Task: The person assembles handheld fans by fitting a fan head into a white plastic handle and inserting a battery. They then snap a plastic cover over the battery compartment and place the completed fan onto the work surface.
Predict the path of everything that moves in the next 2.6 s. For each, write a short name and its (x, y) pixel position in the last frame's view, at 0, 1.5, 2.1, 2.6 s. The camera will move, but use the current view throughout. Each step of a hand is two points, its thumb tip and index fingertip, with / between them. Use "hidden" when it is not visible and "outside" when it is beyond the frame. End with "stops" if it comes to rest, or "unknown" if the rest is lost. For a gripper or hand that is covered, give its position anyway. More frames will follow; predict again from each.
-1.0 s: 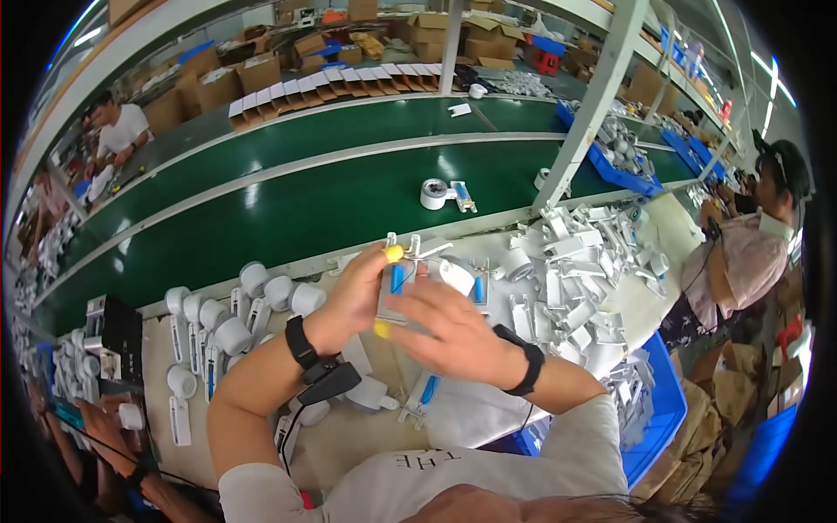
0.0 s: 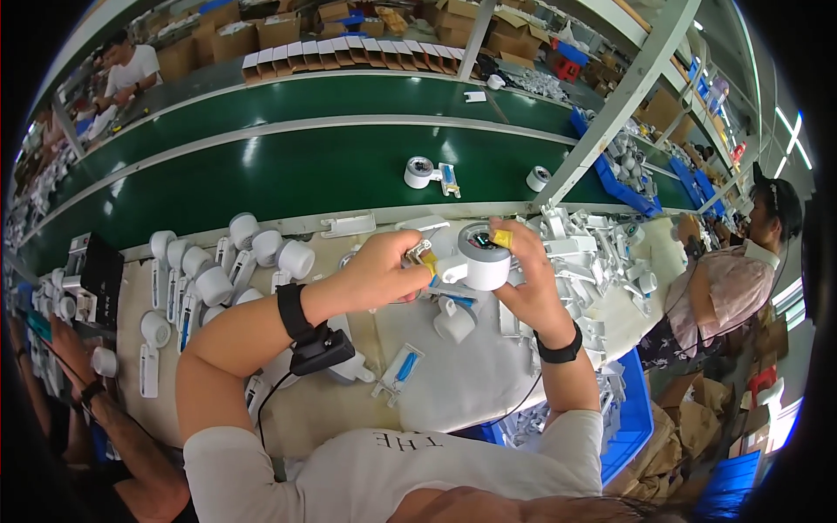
white handheld fan with blue battery: (463, 261) (422, 219) (418, 212) (428, 218)
white plastic battery cover: hidden hidden (466, 274) (476, 256)
left hand: (426, 273)/(428, 267) (423, 232)/(438, 225) (426, 227)/(438, 218) (433, 235)/(443, 223)
right hand: (486, 275)/(495, 231) (506, 308)/(507, 296) (457, 288)/(475, 243) (457, 289)/(474, 238)

